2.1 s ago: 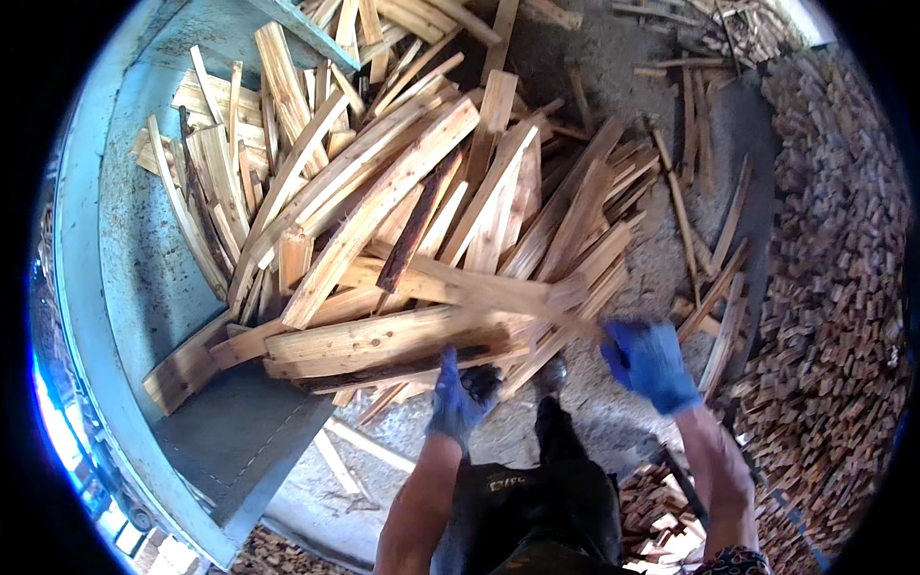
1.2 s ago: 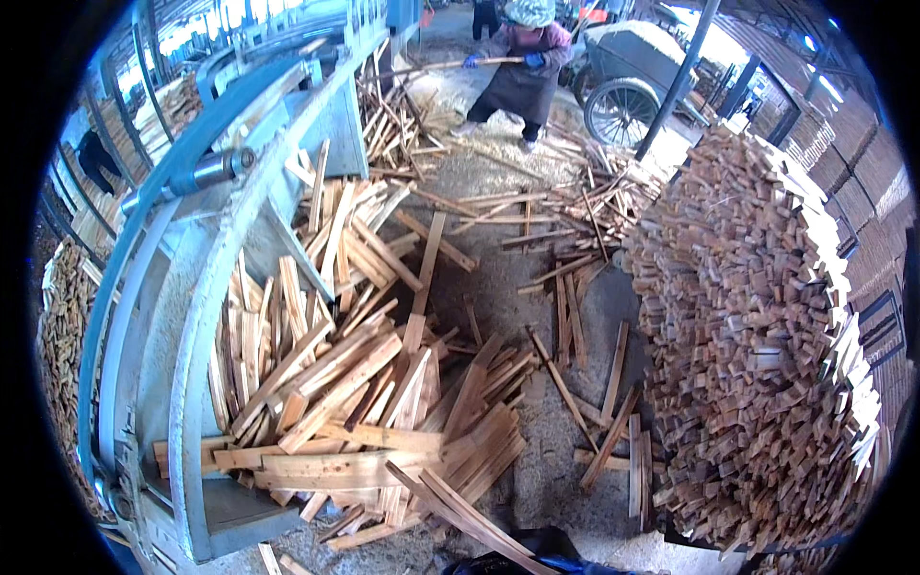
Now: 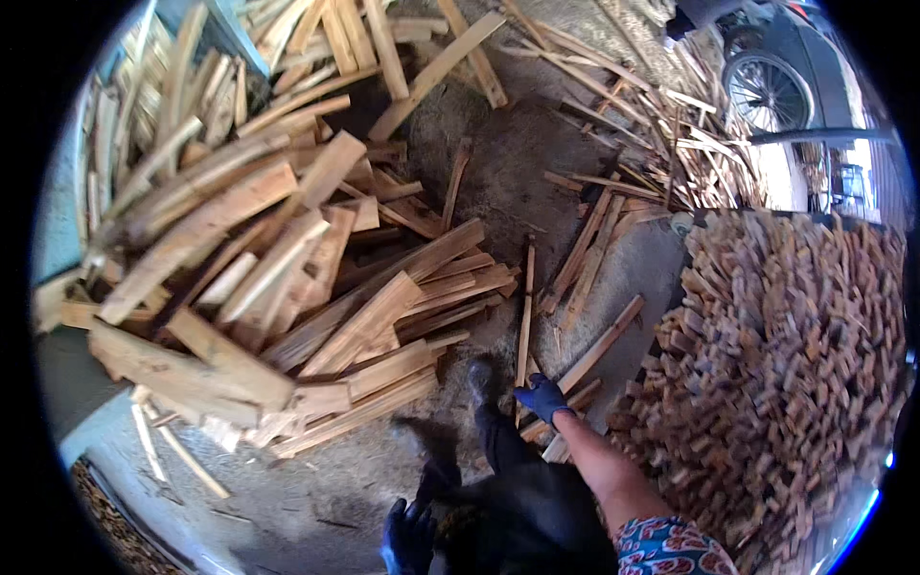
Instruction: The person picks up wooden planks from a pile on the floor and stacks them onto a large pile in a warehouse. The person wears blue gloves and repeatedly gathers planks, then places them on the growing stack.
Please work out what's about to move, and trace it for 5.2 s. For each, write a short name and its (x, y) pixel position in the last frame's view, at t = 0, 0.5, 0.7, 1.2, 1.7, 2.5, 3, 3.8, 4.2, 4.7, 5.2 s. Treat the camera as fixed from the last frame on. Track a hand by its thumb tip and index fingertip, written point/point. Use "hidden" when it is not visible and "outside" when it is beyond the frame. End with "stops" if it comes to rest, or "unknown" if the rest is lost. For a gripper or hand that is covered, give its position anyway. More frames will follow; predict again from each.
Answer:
long thin stick: (526, 316) (589, 289) (713, 235) hidden hidden hidden hidden hidden hidden hidden hidden
short wooden strip: (456, 180) (456, 180) (456, 180) (456, 180) (513, 204) (477, 182) hidden hidden hidden hidden hidden
narrow wooden slat: hidden hidden hidden hidden (388, 234) (459, 250) hidden hidden hidden hidden hidden
dark bark-covered strip: (208, 273) (208, 273) (208, 273) (208, 273) (208, 273) (208, 273) (208, 273) (506, 117) hidden hidden hidden
wide wooden plank: (362, 325) (362, 325) (362, 325) (362, 325) (362, 325) (362, 325) (362, 325) (344, 292) (394, 306) (393, 279) hidden
thin wooden offcut: hidden hidden hidden hidden hidden hidden hidden hidden (369, 228) (517, 170) hidden
left hand: (398, 514)/(403, 501) (452, 492)/(445, 478) (444, 495)/(438, 481) (449, 293)/(433, 290) (412, 229)/(402, 242) (534, 175)/(505, 160) (483, 209)/(477, 208) (361, 229)/(374, 230) (435, 250)/(415, 267) (435, 256)/(426, 251) (236, 417)/(222, 443)
right hand: (507, 390)/(526, 372) (567, 349)/(581, 344) (705, 259)/(715, 253) (498, 223)/(480, 205) (572, 169)/(566, 163) (549, 167)/(544, 166) (496, 91)/(480, 81) (604, 124)/(593, 108) (415, 211)/(419, 207) (680, 105)/(681, 97) (217, 249)/(200, 234)

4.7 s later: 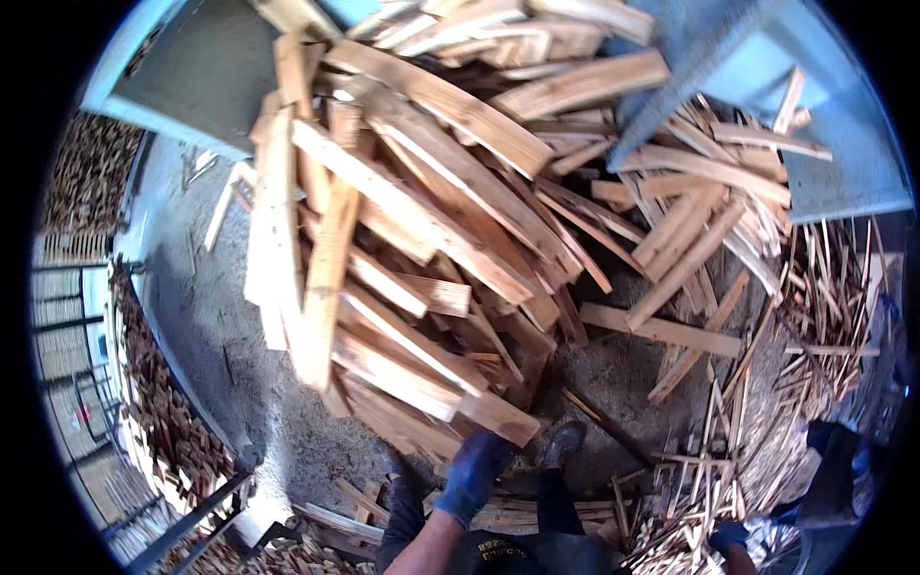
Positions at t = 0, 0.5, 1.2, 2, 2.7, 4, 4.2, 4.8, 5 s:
thin wooden slat: hidden hidden (433, 76) (661, 446) hidden hidden hidden hidden hidden
thin wooden stick: hidden hidden hidden hidden (451, 284) (438, 353) (440, 389) (696, 492) hidden
pair of pale planks: (276, 230) (276, 230) (303, 231) (313, 248) (320, 245) (282, 238) (278, 269) (334, 291) (333, 302)
left hand: (504, 449)/(507, 435) (298, 339)/(267, 316) (344, 339)/(329, 321) (354, 346)/(326, 335) (375, 348)/(339, 341) (376, 354)/(335, 326) (404, 380)/(356, 351) (402, 384)/(364, 371) (405, 386)/(363, 376)
right hand: (710, 538)/(719, 533) (435, 307)/(441, 266) (409, 98)/(419, 104) (701, 546)/(714, 526) (457, 314)/(473, 299) (377, 367)/(379, 355) (442, 415)/(448, 403) (747, 556)/(759, 544) (591, 416)/(603, 376)

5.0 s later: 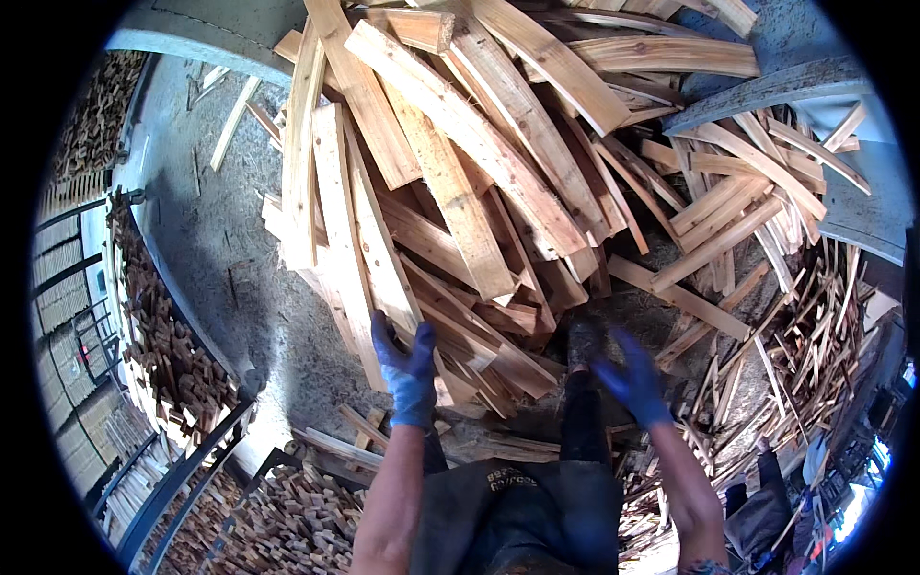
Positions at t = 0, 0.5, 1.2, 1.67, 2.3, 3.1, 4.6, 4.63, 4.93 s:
pair of pale planks: (359, 237) (338, 276) (362, 319) (345, 330) hidden hidden hidden hidden hidden
yellowish wooden plank: (453, 194) (416, 262) (413, 261) (413, 261) hidden hidden hidden hidden hidden
thick pinkish plank: (467, 137) (467, 137) (480, 149) (394, 260) (366, 299) (366, 299) hidden hidden hidden
long pale plank: (299, 144) (299, 144) (299, 144) (299, 144) (306, 146) (266, 263) hidden hidden hidden
flat wooden plank: (362, 89) (362, 89) (362, 89) (362, 89) (362, 89) (330, 94) hidden hidden hidden
bundle of wooden planks: hidden hidden hidden hidden hidden hidden (451, 244) (448, 244) (428, 277)
left hand: (430, 328)/(382, 313) (396, 366)/(407, 351) (395, 347)/(355, 331) (369, 332)/(352, 314) (434, 332)/(387, 298) (311, 350)/(306, 342) (496, 342)/(429, 318) (493, 342)/(428, 316) (474, 380)/(411, 332)
right hand: (605, 374)/(621, 337) (424, 393)/(455, 357) (573, 259)/(596, 213) (488, 378)/(493, 331) (309, 121)/(331, 109) (338, 13)/(357, 9) (545, 238)/(536, 240) (545, 233)/(534, 237) (540, 260)/(533, 279)

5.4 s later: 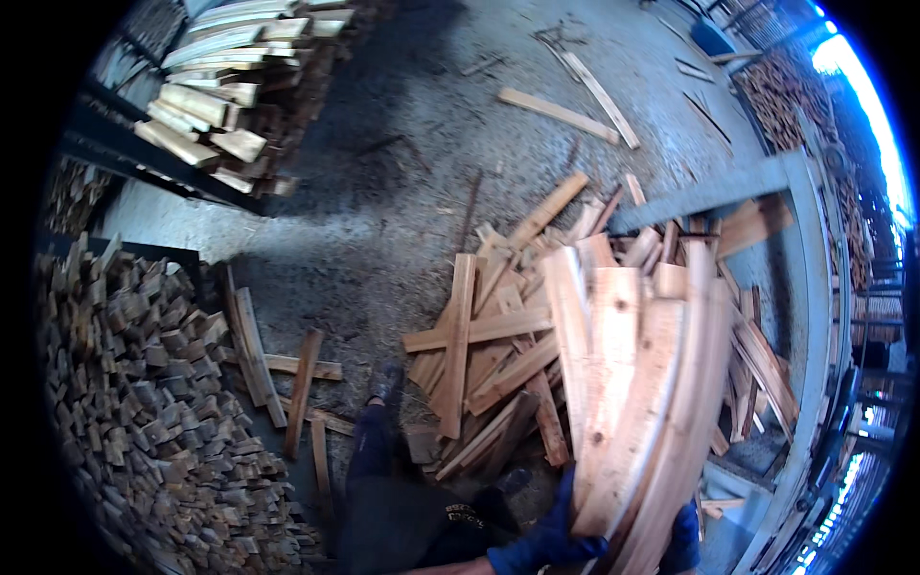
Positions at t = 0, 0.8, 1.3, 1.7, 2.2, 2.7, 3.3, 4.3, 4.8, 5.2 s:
bundle of wooden planks: (635, 395) (397, 348) (392, 340) (357, 184) (203, 89) (205, 120) hidden hidden hidden hidden
brown wooden plank: (457, 345) (457, 345) (457, 345) (457, 345) (457, 345) (457, 345) (381, 352) (434, 423) (441, 348) (430, 318)
broad pale plank: hidden hidden hidden hidden hidden hidden (515, 308) (503, 410) (565, 317) (520, 307)
knotty wooden plank: (479, 329) (479, 329) (479, 329) (479, 329) (479, 329) (479, 329) (479, 329) (479, 329) (479, 329) (492, 396)
left hand: (602, 538)/(573, 464) (375, 363)/(404, 373) (371, 344)/(377, 358) (352, 284)/(364, 265) (174, 113)/(182, 111) (351, 336)/(350, 330) (407, 331)/(377, 313) (499, 437)/(492, 426) (533, 373)/(520, 364) (482, 327)/(471, 313)
right hand: (667, 502)/(666, 477) (390, 329)/(398, 326) (391, 333)/(401, 328) (375, 260)/(399, 233) (159, 88)/(175, 56) (323, 284)/(319, 264) (488, 341)/(484, 335) (493, 457)/(516, 443) (534, 408)/(563, 383) (490, 429)/(512, 418)

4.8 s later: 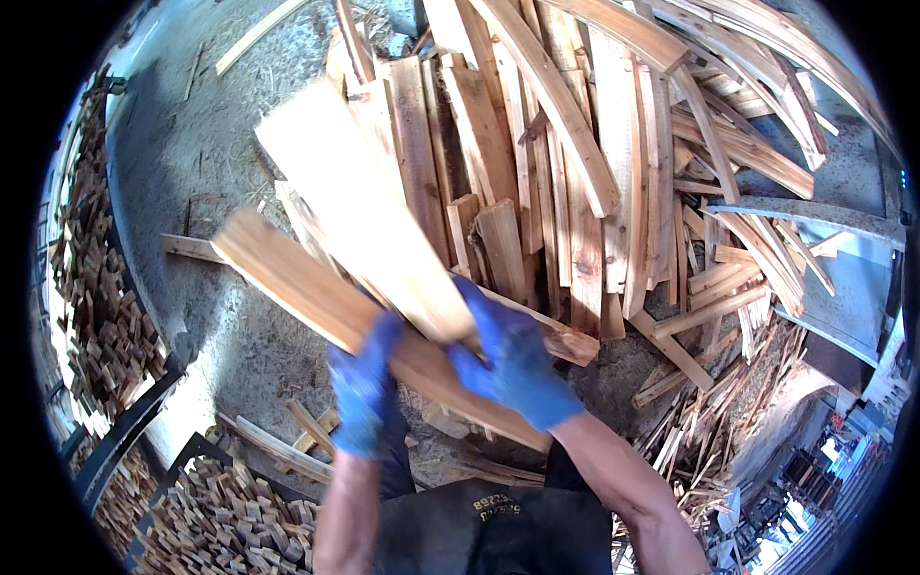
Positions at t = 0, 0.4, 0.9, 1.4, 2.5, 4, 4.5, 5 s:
brown wooden plank: (367, 328) (345, 293) (302, 294) (307, 326) (295, 252) (333, 278) (338, 298) (343, 317)
knotty wooden plank: (503, 309) (446, 330) hidden hidden hidden hidden hidden hidden
bark-edged wooden wedge: (499, 252) (499, 252) (499, 252) (495, 272) hidden hidden hidden hidden
narrow pale strip: hidden hidden hidden (543, 220) (543, 220) (545, 269) hidden hidden
long tan plank: hidden hidden (465, 306) (465, 306) (465, 306) (465, 306) (465, 306) (455, 345)
left hand: (393, 325)/(385, 316) (339, 298)/(333, 285) (317, 324)/(326, 315) (294, 310)/(302, 297) (305, 266)/(291, 228) (359, 283)/(322, 263) (361, 322)/(328, 294) (397, 361)/(345, 333)
right hand: (457, 350)/(460, 287) (465, 383)/(482, 347) (518, 375)/(535, 350) (491, 378)/(527, 345) (587, 435)/(604, 406) (539, 382)/(537, 371) (556, 449)/(570, 421) (463, 393)/(481, 379)

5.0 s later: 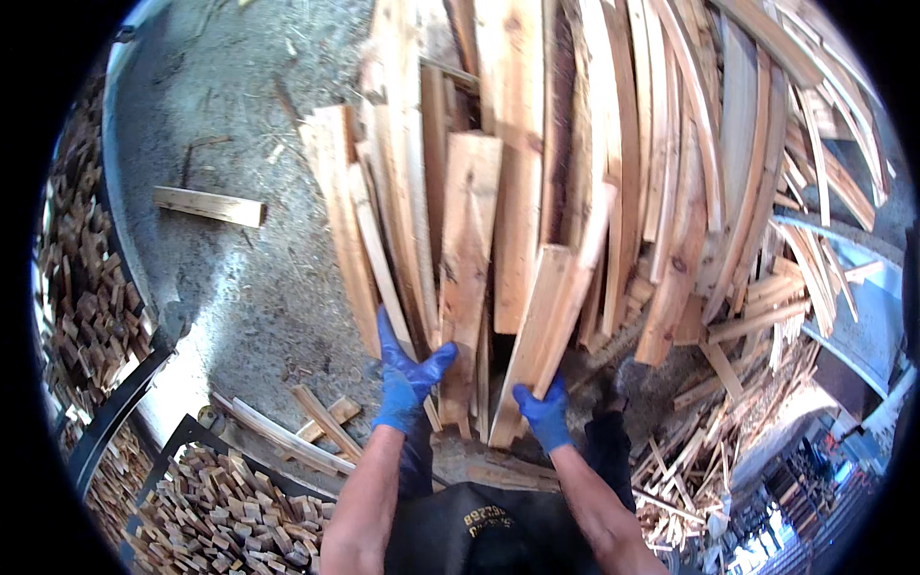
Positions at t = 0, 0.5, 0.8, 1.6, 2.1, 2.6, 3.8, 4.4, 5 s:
brown wooden plank: (385, 287) (378, 280) (359, 237) (359, 237) hidden hidden hidden hidden hidden
long tan plank: (535, 338) (473, 262) (326, 231) (322, 261) (328, 258) (330, 251) hidden hidden hidden
bundle of wooden planks: hidden hidden hidden hidden hidden hidden (401, 242) (349, 240) (369, 261)
left hand: (451, 348)/(385, 307) (385, 336)/(373, 308) (366, 302)/(325, 268) (377, 301)/(332, 275) (383, 300)/(338, 272) (447, 379)/(398, 327) (374, 317)/(336, 290) (307, 284)/(332, 277) (316, 297)/(332, 295)
right hand: (515, 388)/(534, 373) (442, 384)/(471, 354) (367, 385)/(392, 337) (729, 470)/(731, 464) (450, 435)/(468, 421) (445, 420)/(445, 412) (611, 443)/(619, 416) (405, 371)/(431, 310) (403, 326)/(414, 290)

